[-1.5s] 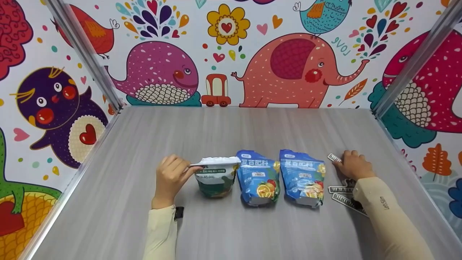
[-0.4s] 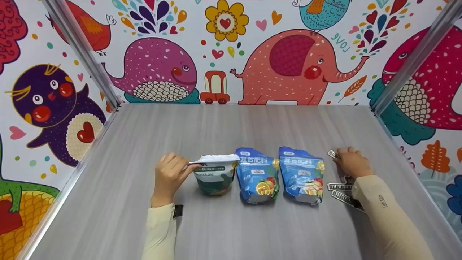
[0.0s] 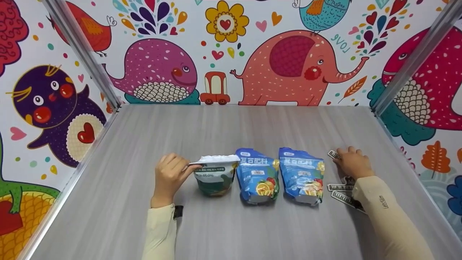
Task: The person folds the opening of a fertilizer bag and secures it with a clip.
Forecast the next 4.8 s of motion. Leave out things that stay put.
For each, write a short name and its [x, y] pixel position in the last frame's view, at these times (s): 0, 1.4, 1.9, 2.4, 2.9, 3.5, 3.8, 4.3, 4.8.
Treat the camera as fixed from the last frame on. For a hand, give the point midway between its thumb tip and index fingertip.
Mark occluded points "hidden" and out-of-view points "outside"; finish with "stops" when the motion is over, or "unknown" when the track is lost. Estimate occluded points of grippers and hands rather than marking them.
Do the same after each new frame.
piano-key pattern bag clip: [348, 161] [348, 160] [348, 158] [342, 155] [334, 154] [327, 157] stops
right hand: [336, 161] [333, 157] [330, 155] [323, 153] [316, 154] [309, 155] [304, 158] stops

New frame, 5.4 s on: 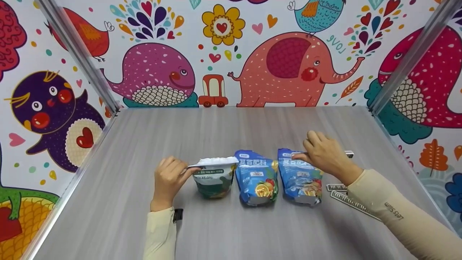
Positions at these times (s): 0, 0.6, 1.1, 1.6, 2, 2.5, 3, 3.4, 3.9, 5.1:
piano-key pattern bag clip: [323, 157] [323, 158] [321, 156] [316, 156] [312, 157] [302, 155] [289, 153] [268, 152] [249, 151] [236, 156]
right hand: [302, 158] [300, 158] [299, 160] [294, 159] [291, 157] [281, 155] [269, 152] [249, 152] [231, 150] [217, 151]

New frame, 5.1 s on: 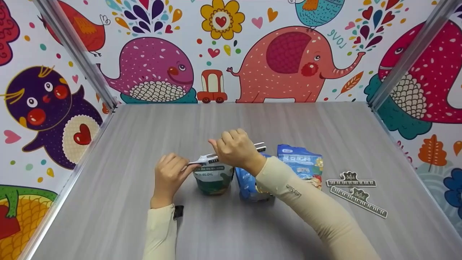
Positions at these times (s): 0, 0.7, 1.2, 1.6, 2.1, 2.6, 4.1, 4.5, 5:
piano-key pattern bag clip: [236, 152] [233, 156] [229, 158] [225, 159] [218, 159] [215, 161] stops
right hand: [217, 148] [216, 152] [210, 152] [208, 153] [201, 154] [197, 155] [194, 162] stops

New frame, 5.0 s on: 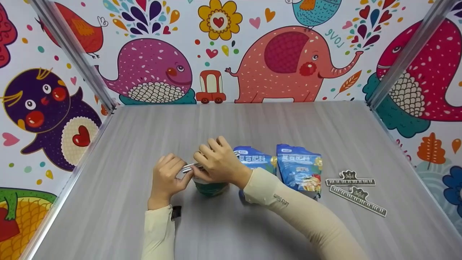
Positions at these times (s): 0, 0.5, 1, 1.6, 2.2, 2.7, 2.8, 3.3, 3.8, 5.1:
right hand: [195, 163] [202, 162] [212, 159] [227, 159] [230, 158] [230, 157] [230, 158] [231, 159] stops

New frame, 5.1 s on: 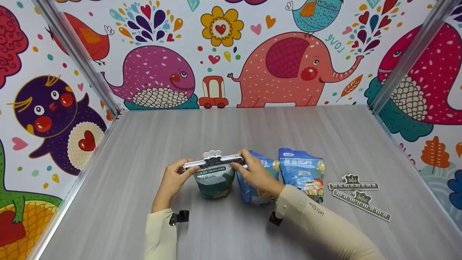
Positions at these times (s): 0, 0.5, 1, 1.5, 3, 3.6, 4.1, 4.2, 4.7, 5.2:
green and white fertilizer bag: [214, 181] [214, 181] [214, 180] [214, 179] [211, 182] [208, 184] [207, 184] [206, 184] [203, 186] [201, 189]
piano-key pattern bag clip: [213, 161] [213, 160] [213, 159] [212, 157] [209, 153] [208, 153] [207, 153] [207, 154] [205, 156] [202, 161]
left hand: [198, 169] [194, 172] [193, 172] [193, 170] [191, 164] [187, 164] [184, 165] [184, 165] [181, 168] [180, 172]
right hand: [232, 166] [232, 164] [234, 161] [234, 160] [230, 160] [229, 160] [228, 162] [228, 162] [225, 166] [221, 172]

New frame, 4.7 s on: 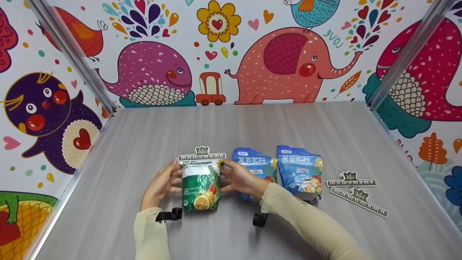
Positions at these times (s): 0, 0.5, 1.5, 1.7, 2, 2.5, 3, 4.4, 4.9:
piano-key pattern bag clip: [202, 155] [200, 159] [198, 163] stops
left hand: [178, 167] [178, 171] [179, 175] [179, 176] [180, 177] [178, 177] [181, 174] [204, 162] [214, 157]
right hand: [222, 164] [219, 170] [216, 174] [215, 174] [214, 174] [213, 175] [218, 173] [246, 149] [262, 142]

